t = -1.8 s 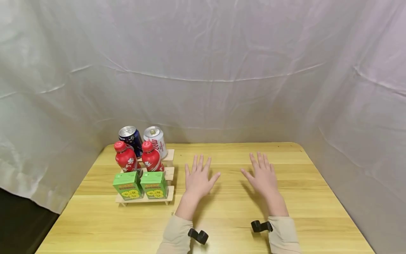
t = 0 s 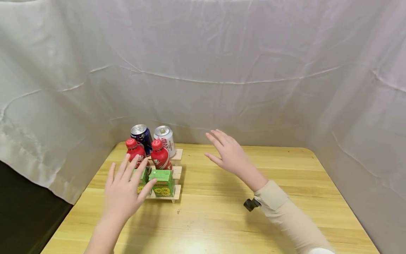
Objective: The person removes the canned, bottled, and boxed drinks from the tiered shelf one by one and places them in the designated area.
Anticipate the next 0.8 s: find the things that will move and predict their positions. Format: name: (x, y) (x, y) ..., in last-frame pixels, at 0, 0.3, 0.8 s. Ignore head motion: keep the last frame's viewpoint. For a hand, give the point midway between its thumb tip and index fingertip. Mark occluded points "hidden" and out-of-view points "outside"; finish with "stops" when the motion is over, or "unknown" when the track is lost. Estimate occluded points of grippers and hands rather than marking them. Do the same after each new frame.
left hand: (152, 169) (137, 174) (124, 182)
right hand: (207, 144) (193, 144) (176, 137)

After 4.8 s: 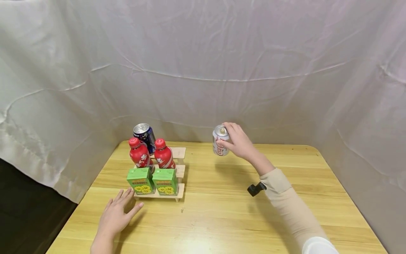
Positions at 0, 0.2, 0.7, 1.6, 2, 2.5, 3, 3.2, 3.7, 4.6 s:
silver Coca-Cola can: (221, 140) (230, 143) (248, 150) (262, 159) stops
right hand: (221, 133) (230, 136) (248, 143) (265, 150) (266, 152) (267, 152) (266, 150) (261, 146) (243, 137) (202, 128)

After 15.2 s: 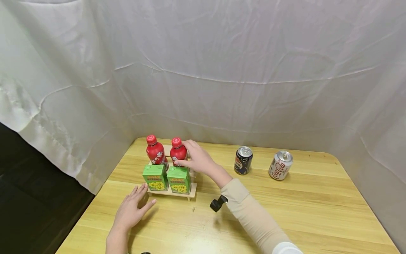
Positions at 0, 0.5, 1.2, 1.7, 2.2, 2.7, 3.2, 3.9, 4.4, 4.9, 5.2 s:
red drink bottle: (179, 155) (181, 154) (191, 155) (201, 156) (215, 159) (234, 163) (251, 167) (272, 176) (280, 179) (284, 181) (285, 181)
right hand: (178, 152) (180, 152) (189, 152) (199, 154) (214, 157) (232, 161) (250, 167) (272, 175) (280, 177) (284, 178) (285, 179)

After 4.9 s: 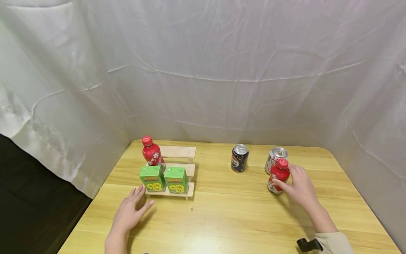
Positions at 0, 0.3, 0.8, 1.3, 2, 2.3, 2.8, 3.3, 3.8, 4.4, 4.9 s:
right hand: (280, 174) (281, 174) (283, 173) (286, 168) (276, 157) (263, 152) (232, 151) (207, 151) (186, 150) (168, 150) (155, 150)

